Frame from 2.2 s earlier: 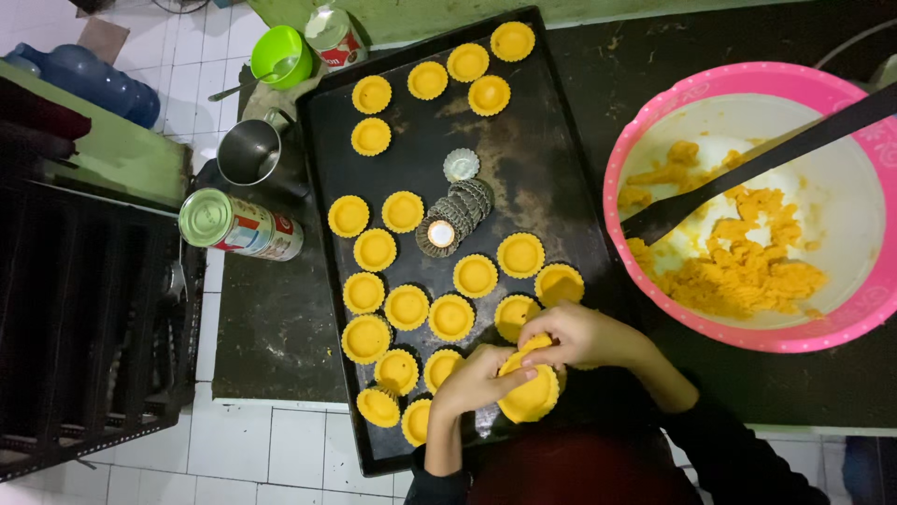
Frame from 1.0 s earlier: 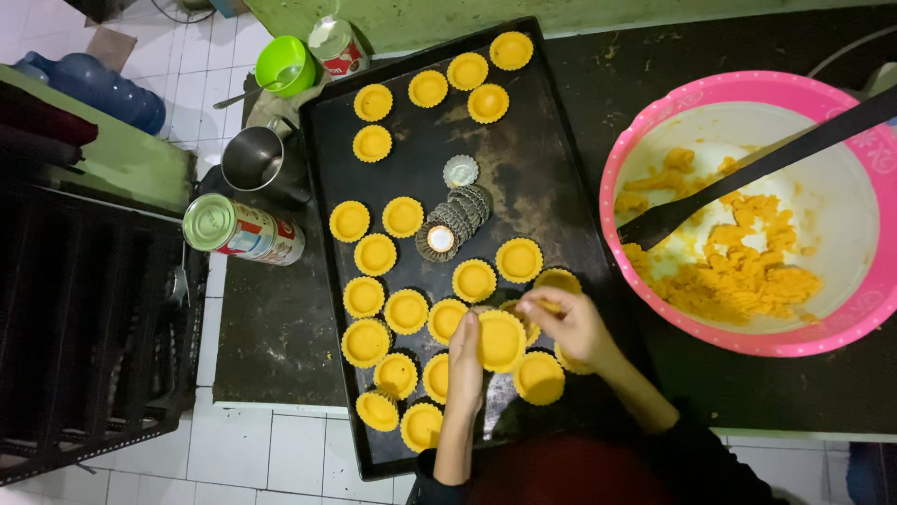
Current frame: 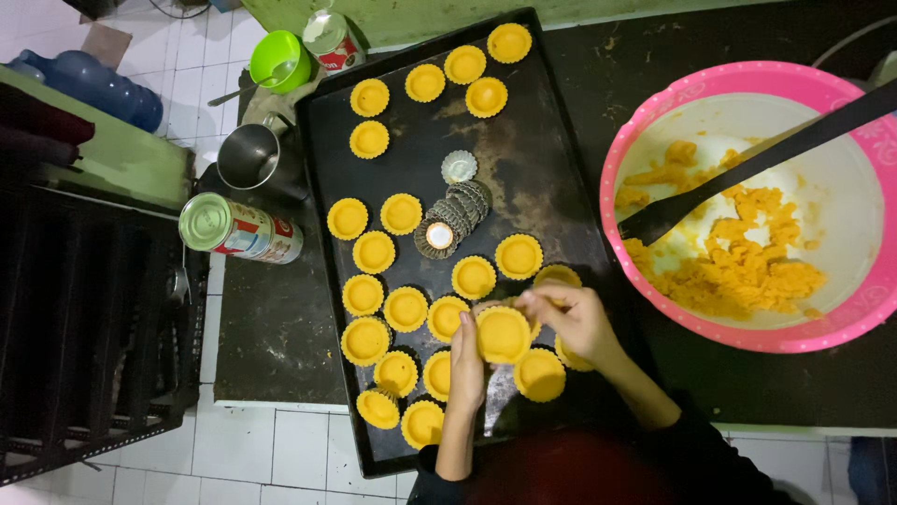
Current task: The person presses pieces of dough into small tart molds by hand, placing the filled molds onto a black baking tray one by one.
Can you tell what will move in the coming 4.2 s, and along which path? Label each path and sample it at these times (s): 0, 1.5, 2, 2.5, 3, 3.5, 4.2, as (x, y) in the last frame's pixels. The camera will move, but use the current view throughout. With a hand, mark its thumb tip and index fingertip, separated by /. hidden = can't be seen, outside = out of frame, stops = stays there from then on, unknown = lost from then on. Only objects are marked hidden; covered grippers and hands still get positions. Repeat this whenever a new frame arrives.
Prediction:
fluted metal tart mold: (502, 334) (560, 205) stops
fluted metal tart mold: (437, 236) (437, 236) (442, 242) (440, 268) (512, 323) (518, 322) (510, 326)
lump of yellow dough: hidden hidden hidden (643, 266) (696, 218) (526, 311) (511, 329)
left hand: (466, 305)/(498, 302) (509, 226)/(506, 198) (433, 248)/(427, 218) (420, 274)/(421, 260) (496, 336)/(506, 297) (490, 302)/(506, 290) (504, 305)/(518, 295)
right hand: (524, 298)/(514, 311) (696, 260)/(688, 250) (702, 266)/(684, 254) (652, 288)/(624, 252) (678, 237)/(670, 207) (549, 338)/(513, 286) (653, 195)/(647, 170)

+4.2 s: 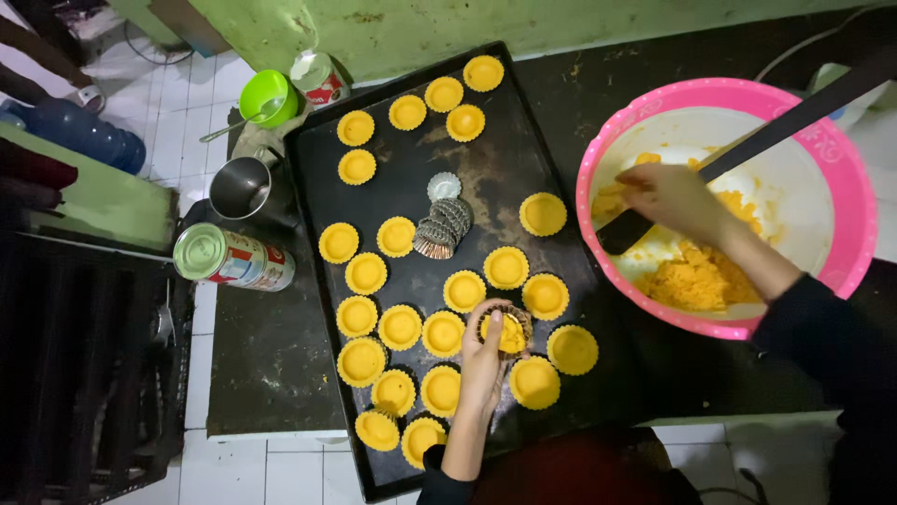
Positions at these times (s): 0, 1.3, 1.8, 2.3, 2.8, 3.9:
fluted metal tart mold: (505, 331) (507, 336) (508, 337) (503, 334) (494, 333) (473, 331)
lump of yellow dough: (506, 334) (507, 338) (508, 339) (503, 334) (495, 332) (474, 330)
left hand: (497, 311)/(510, 301) (511, 318)/(517, 308) (514, 320)/(521, 309) (515, 321)/(499, 306) (497, 313)/(502, 307) (477, 326)/(476, 300)
right hand: (627, 201)/(620, 179) (639, 188)/(628, 168) (630, 196)/(640, 187) (643, 167)/(637, 163) (553, 286)/(535, 266) (503, 305)/(490, 291)

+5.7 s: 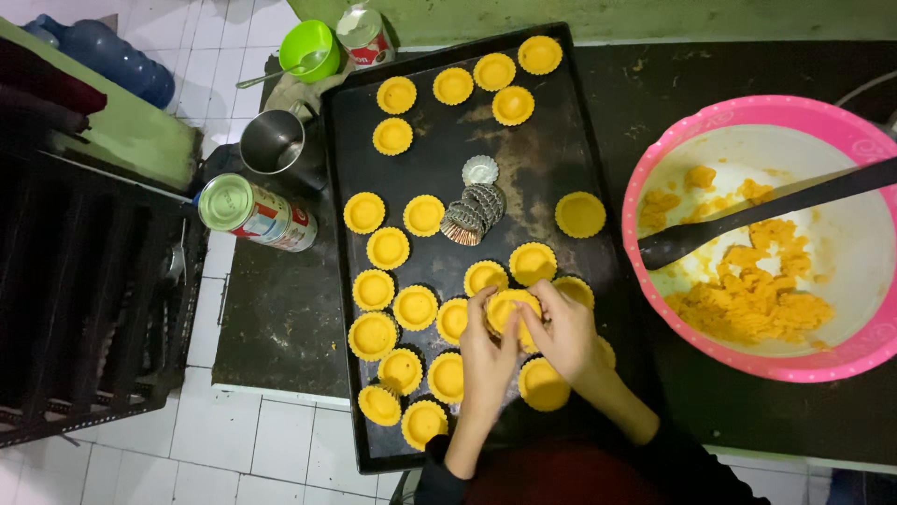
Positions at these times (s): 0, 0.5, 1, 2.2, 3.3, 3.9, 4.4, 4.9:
fluted metal tart mold: (513, 314) (515, 320) (513, 326) (519, 321) (522, 332) (505, 335) (519, 364) (529, 357)
lump of yellow dough: (513, 313) (515, 318) (513, 326) (519, 321) (522, 332) (505, 335) (519, 364) (529, 357)
left hand: (515, 313)/(497, 289) (511, 316)/(501, 292) (504, 312)/(498, 287) (496, 309)/(486, 275) (508, 329)/(483, 279) (503, 316)/(511, 322) (532, 360)/(533, 355) (540, 344)/(539, 313)
right hand: (523, 304)/(528, 302) (519, 309)/(528, 309) (512, 305)/(512, 299) (512, 302)/(514, 287) (512, 314)/(516, 301) (510, 344)/(502, 295) (522, 327)/(506, 315) (528, 309)/(511, 295)

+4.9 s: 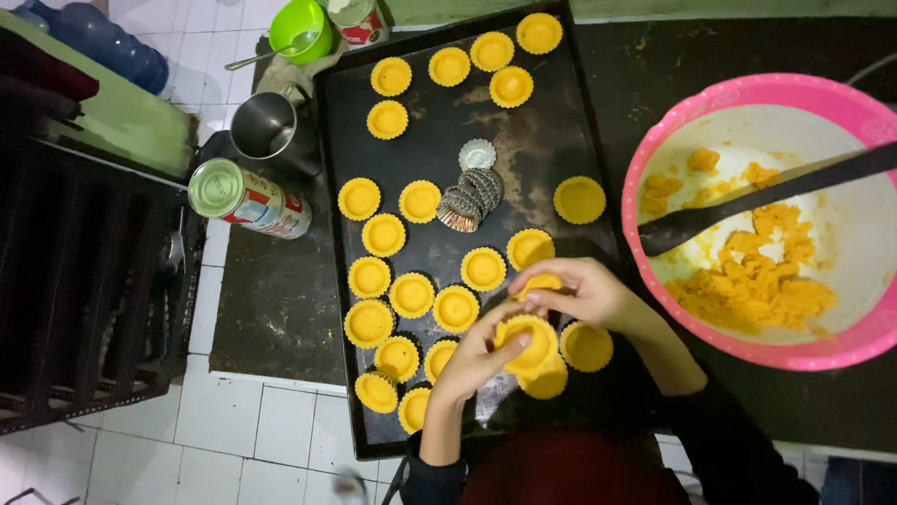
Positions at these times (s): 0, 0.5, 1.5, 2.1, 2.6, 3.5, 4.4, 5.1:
fluted metal tart mold: (526, 345) (505, 324) (499, 334) (494, 326) (496, 320) (500, 314) (509, 338) (486, 330)
lump of yellow dough: (526, 345) (505, 324) (499, 334) (494, 326) (496, 320) (500, 314) (509, 338) (486, 330)
left hand: (536, 332)/(536, 301) (476, 294)/(491, 289) (481, 298)/(496, 314) (462, 297)/(486, 302) (498, 304)/(501, 289) (460, 299)/(485, 292) (470, 286)/(503, 270) (460, 297)/(485, 292)
right hand: (524, 296)/(507, 282) (498, 344)/(501, 290) (505, 327)/(500, 309) (501, 334)/(499, 302) (554, 269)/(551, 295) (497, 298)/(505, 293) (500, 321)/(504, 313) (491, 341)/(489, 304)

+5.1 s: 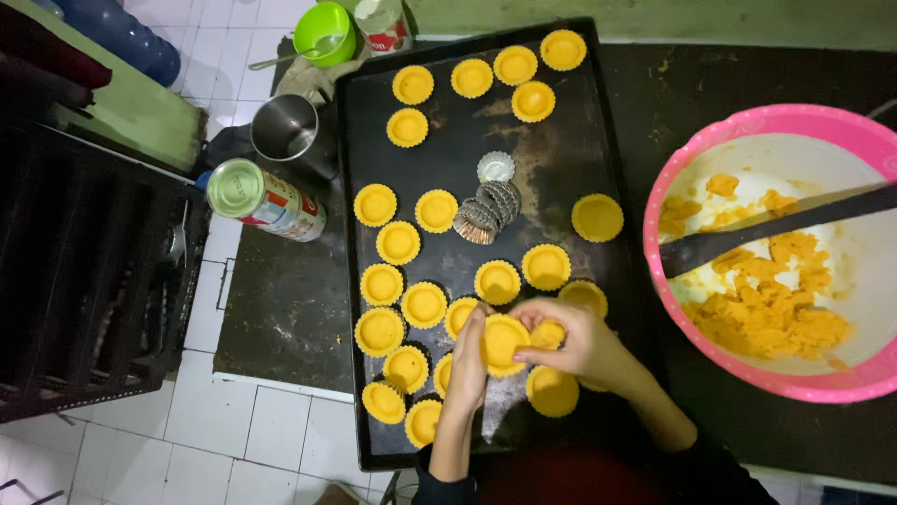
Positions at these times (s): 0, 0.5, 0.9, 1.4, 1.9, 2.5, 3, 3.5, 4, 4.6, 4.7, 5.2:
fluted metal tart mold: (502, 345) (509, 360) (507, 372) (493, 332) (565, 217) (545, 209) stops
fluted metal tart mold: (474, 227) (474, 227) (474, 227) (474, 227) (474, 227) (474, 227) (474, 227) (474, 227) (474, 227) (485, 216) (478, 216) (444, 302)
lump of yellow dough: (502, 345) (509, 360) (507, 372) (493, 332) (565, 217) (545, 209) stops
left hand: (478, 311)/(501, 306) (487, 306)/(525, 316) (470, 317)/(526, 328) (485, 303)/(497, 329) (567, 198)/(573, 201) (488, 162)/(481, 144) (291, 117)/(317, 110) (169, 458)/(175, 455) (407, 285)/(405, 264) (464, 217)/(476, 198) (455, 224)/(474, 199) (426, 306)/(434, 285)
right hand: (510, 358)/(509, 320) (519, 362)/(508, 330) (509, 359)/(504, 342) (581, 286)/(563, 294) (668, 302)/(674, 330) (743, 268)/(727, 278) (738, 302)/(727, 307) (739, 259)/(729, 270) (732, 255)/(715, 277) (766, 204)/(759, 196) (718, 201)/(711, 195) (779, 282)/(768, 259)

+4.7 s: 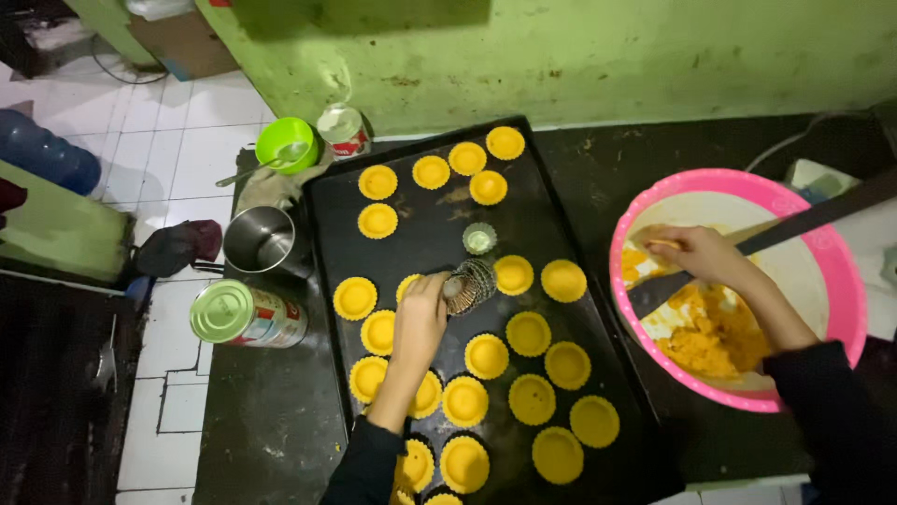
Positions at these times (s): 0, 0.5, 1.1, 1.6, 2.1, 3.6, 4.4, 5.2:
fluted metal tart mold: (457, 292) (444, 382) (497, 426) (504, 437) (493, 439) (531, 429) (550, 402) (547, 405)
lump of yellow dough: hidden hidden hidden hidden hidden (719, 312) (601, 375) (549, 400)
left hand: (436, 303)/(451, 276) (426, 390)/(431, 367) (494, 432)/(481, 401) (515, 432)/(502, 403) (498, 434)/(479, 405) (530, 428)/(528, 391) (522, 389)/(549, 370) (503, 402)/(537, 366)
right hand: (653, 249)/(645, 243) (716, 309)/(701, 290) (689, 296)/(695, 328) (704, 369)/(694, 311) (718, 331)/(683, 306) (710, 320)/(686, 295) (605, 409)/(585, 359) (555, 402)/(544, 382)

